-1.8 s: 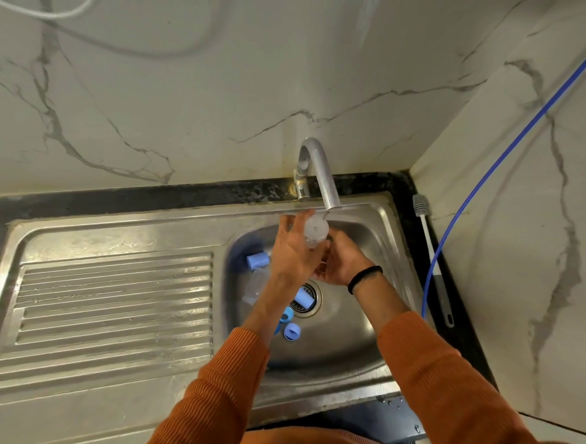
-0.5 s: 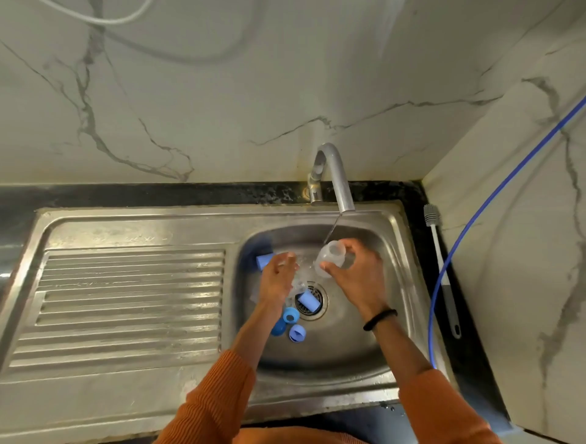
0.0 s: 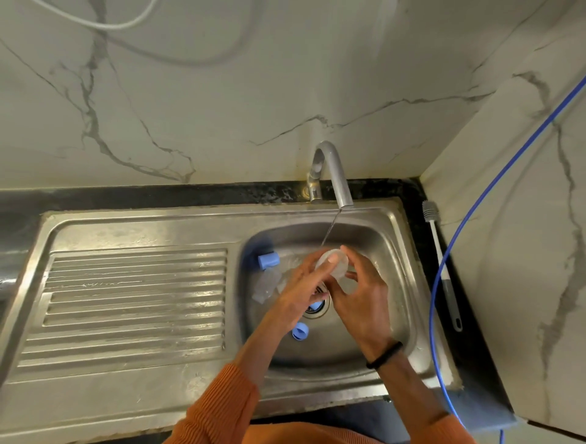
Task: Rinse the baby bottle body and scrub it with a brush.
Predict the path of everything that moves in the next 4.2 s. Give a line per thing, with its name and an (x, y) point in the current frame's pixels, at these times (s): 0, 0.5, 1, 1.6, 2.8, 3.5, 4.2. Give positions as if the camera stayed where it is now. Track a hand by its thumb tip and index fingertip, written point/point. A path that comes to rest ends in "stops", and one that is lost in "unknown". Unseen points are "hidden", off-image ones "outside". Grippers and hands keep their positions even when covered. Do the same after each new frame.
clear plastic baby bottle: (332, 265) (328, 296) (336, 304) (291, 314) (83, 236) (80, 241) (80, 241)
left hand: (334, 254)/(336, 249) (325, 300)/(316, 283) (344, 327)/(334, 289) (282, 296)/(270, 293) (51, 253)/(49, 243) (82, 272)/(72, 272) (246, 287)/(242, 286)
right hand: (326, 275)/(342, 248) (343, 284)/(341, 279) (342, 303)/(329, 306) (284, 317)/(295, 294) (83, 254)/(81, 222) (114, 258)/(119, 224) (302, 296)/(301, 282)

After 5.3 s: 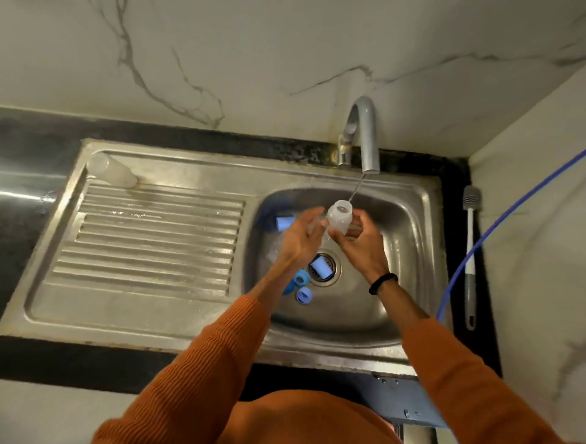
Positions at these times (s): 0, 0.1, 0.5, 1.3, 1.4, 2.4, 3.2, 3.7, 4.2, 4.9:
small clear baby bottle with blue print: (338, 220) (343, 211) (347, 201) (347, 211) (342, 212) (352, 197) (329, 207) (294, 212) (292, 211) (325, 216)
grey and white bottle brush: (471, 258) (471, 258) (471, 258) (471, 258) (471, 258) (471, 258) (473, 224) (455, 230) (354, 271) (378, 284)
left hand: (325, 221)/(321, 211) (343, 214)/(336, 198) (333, 195)/(338, 199) (326, 202)/(322, 204) (334, 192)/(332, 214) (335, 185)/(347, 199) (342, 213)/(331, 182) (291, 197)/(294, 213) (286, 195)/(290, 209) (326, 199)/(324, 206)
right hand: (328, 228)/(343, 213) (331, 219)/(348, 206) (350, 199)/(356, 191) (365, 199)/(353, 213) (363, 196)/(355, 207) (349, 195)/(363, 185) (454, 234)/(469, 228) (456, 232)/(460, 220) (352, 252)/(351, 236) (365, 274)/(357, 258)

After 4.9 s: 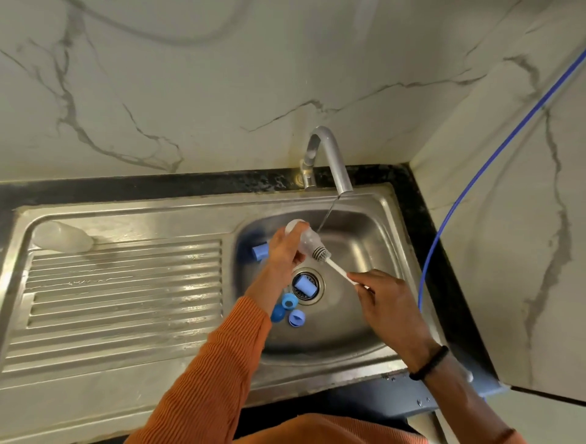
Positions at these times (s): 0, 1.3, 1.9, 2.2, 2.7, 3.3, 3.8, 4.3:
small clear baby bottle with blue print: (306, 239) (288, 243) (295, 227) (298, 222) (296, 225) (280, 223) (276, 222) (275, 218)
grey and white bottle brush: (371, 291) (344, 322) (352, 322) (353, 323) (375, 312) (370, 326) (375, 317) (376, 339)
left hand: (305, 223)/(303, 229) (279, 222)/(295, 227) (273, 197)/(300, 206) (278, 195)/(305, 198) (275, 198)/(303, 206) (258, 197)/(288, 206) (244, 198)/(278, 209) (241, 191)/(278, 200)
right hand: (360, 286)/(349, 272) (342, 336)/(350, 323) (355, 332)/(355, 318) (360, 334)/(354, 316) (374, 318)/(368, 303) (378, 347)/(375, 322) (392, 348)/(397, 327) (409, 345)/(397, 388)

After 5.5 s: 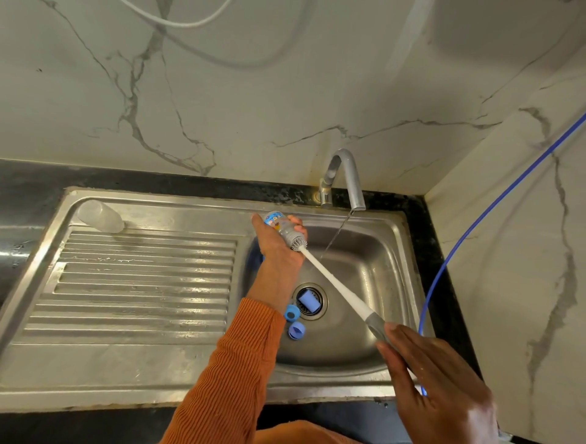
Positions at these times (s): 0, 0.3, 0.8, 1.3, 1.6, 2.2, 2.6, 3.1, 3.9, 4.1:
small clear baby bottle with blue print: (285, 230) (285, 226) (291, 224) (293, 217) (293, 217) (307, 229) (291, 233) (294, 230) (298, 237) (305, 235)
grey and white bottle brush: (367, 314) (368, 311) (338, 307) (351, 297) (350, 305) (343, 303) (360, 330) (357, 327) (343, 329) (345, 327)
left hand: (260, 207)/(286, 216) (263, 202)/(290, 213) (275, 202)/(300, 208) (276, 190)/(301, 198) (279, 192)/(301, 199) (300, 193)/(307, 209) (272, 199)/(293, 214) (306, 211)/(288, 219) (289, 223)/(295, 233) (297, 225)/(302, 235)
right hand: (387, 343)/(398, 328) (395, 332)/(391, 324) (343, 340)/(344, 312) (360, 331)/(364, 297) (363, 342)/(361, 308) (336, 304)/(332, 277) (353, 349)/(347, 314) (350, 337)/(350, 299) (338, 337)/(338, 300) (340, 324)/(346, 292)

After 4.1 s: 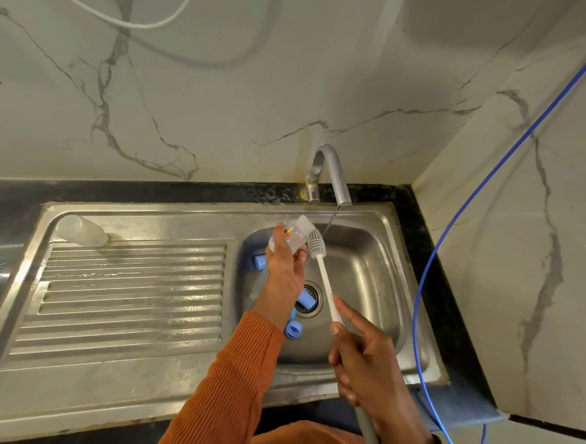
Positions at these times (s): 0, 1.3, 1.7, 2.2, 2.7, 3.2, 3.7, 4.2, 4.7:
small clear baby bottle with blue print: (294, 234) (318, 247) (313, 247) (321, 243) (321, 240) (319, 240) (321, 240) (323, 238) (327, 239)
grey and white bottle brush: (338, 325) (355, 312) (380, 302) (408, 260) (421, 265) (415, 268) (433, 272) stops
left hand: (284, 225)/(291, 234) (316, 241)/(322, 250) (309, 242)/(313, 248) (331, 247)/(315, 234) (332, 250)/(317, 232) (331, 251)/(315, 233) (332, 250)/(318, 232) (335, 248)/(319, 233) (298, 262)/(283, 234)
right hand: (333, 323)/(337, 289) (350, 309)/(354, 280) (375, 303)/(377, 284) (402, 272)/(407, 266) (415, 282)/(424, 263) (413, 280)/(415, 272) (424, 277)/(432, 270) (329, 241)/(340, 226) (332, 235)/(334, 225)

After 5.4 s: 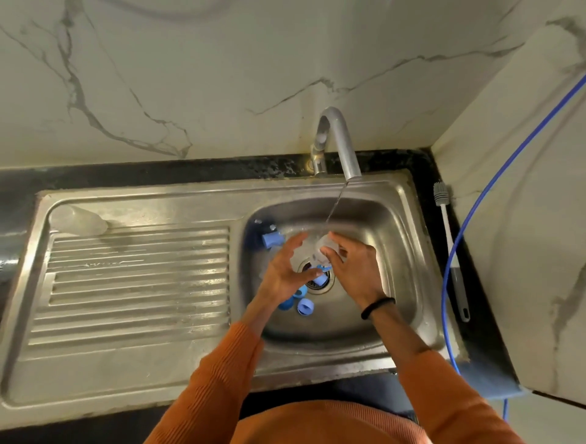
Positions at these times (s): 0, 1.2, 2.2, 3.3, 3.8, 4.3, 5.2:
small clear baby bottle with blue print: (325, 251) (319, 209) (336, 208) (340, 258) (350, 273) (310, 275) (92, 221)
left hand: (321, 270)/(306, 235) (315, 196)/(321, 211) (314, 223)/(320, 226) (324, 232)/(329, 236) (351, 258)/(349, 269) (298, 252)/(307, 277) (82, 239)/(82, 228)
right hand: (324, 248)/(329, 232) (331, 179)/(327, 206) (333, 209)/(338, 190) (345, 241)/(340, 240) (358, 247)/(341, 264) (307, 294)/(311, 263) (98, 236)/(95, 210)

